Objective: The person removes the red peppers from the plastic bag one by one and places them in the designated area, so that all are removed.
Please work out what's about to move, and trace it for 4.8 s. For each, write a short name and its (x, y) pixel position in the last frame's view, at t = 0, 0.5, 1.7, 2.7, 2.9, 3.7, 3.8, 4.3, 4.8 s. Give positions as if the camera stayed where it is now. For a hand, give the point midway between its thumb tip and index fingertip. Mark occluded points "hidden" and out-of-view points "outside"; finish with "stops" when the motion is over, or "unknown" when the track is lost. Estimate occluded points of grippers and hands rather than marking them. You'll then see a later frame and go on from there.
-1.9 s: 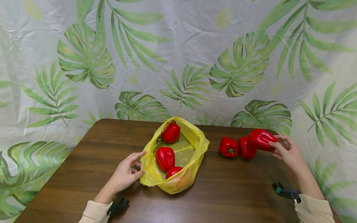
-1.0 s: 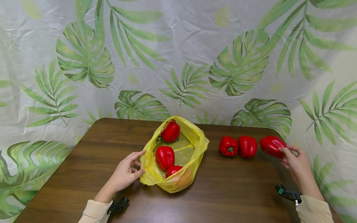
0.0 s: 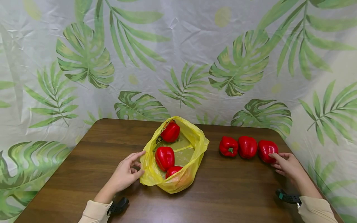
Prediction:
right hand: (277, 153) (273, 154) (271, 134) (219, 125) (212, 127) (196, 128) (194, 128) (182, 133) (175, 137)

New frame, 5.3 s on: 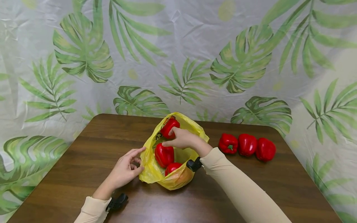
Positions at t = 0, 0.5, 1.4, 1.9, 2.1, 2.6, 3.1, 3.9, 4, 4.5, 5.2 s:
red bell pepper: (164, 155) (164, 155) (163, 156) (163, 155) (163, 155) (164, 154) (167, 151) (171, 149) (173, 148) (180, 145) (194, 143)
right hand: (169, 140) (166, 144) (164, 148) (163, 150) (163, 150) (164, 148) (167, 145) (173, 142) (175, 142) (183, 137) (197, 135)

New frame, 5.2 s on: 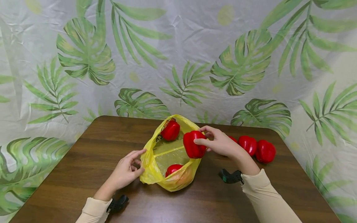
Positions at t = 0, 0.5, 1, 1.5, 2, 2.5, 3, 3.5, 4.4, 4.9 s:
red bell pepper: (194, 144) (207, 147) (220, 153) (228, 159) (231, 163) (233, 165) (233, 165) (232, 165) (224, 165) (224, 165)
right hand: (197, 136) (211, 139) (223, 145) (230, 151) (232, 157) (234, 157) (233, 157) (235, 156) (209, 133) (181, 144)

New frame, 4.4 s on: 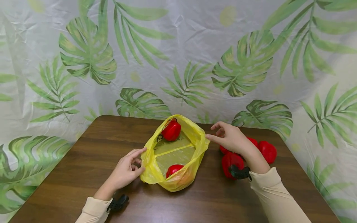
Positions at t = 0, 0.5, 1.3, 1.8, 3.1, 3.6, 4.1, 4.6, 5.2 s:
red bell pepper: (176, 172) (176, 172) (175, 172) (175, 171) (172, 160) (172, 160) (175, 158) (176, 150) (177, 143)
right hand: (211, 133) (182, 144) (172, 169) (171, 172) (168, 154) (168, 155) (170, 152) (174, 144) (178, 135)

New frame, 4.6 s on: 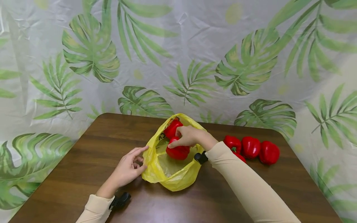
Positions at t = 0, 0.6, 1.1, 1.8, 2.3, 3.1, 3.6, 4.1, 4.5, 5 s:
red bell pepper: (178, 149) (179, 142) (188, 142) (205, 142) (228, 146) (258, 159) (265, 168) (266, 174) stops
right hand: (176, 143) (180, 134) (190, 133) (208, 131) (229, 135) (258, 148) (267, 156) (266, 163) stops

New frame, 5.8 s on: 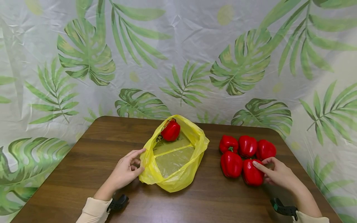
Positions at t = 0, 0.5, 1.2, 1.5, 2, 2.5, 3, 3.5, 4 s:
right hand: (260, 162) (259, 162) (263, 158) (261, 151) (248, 140) (229, 130) (209, 125) (193, 124) (182, 125)

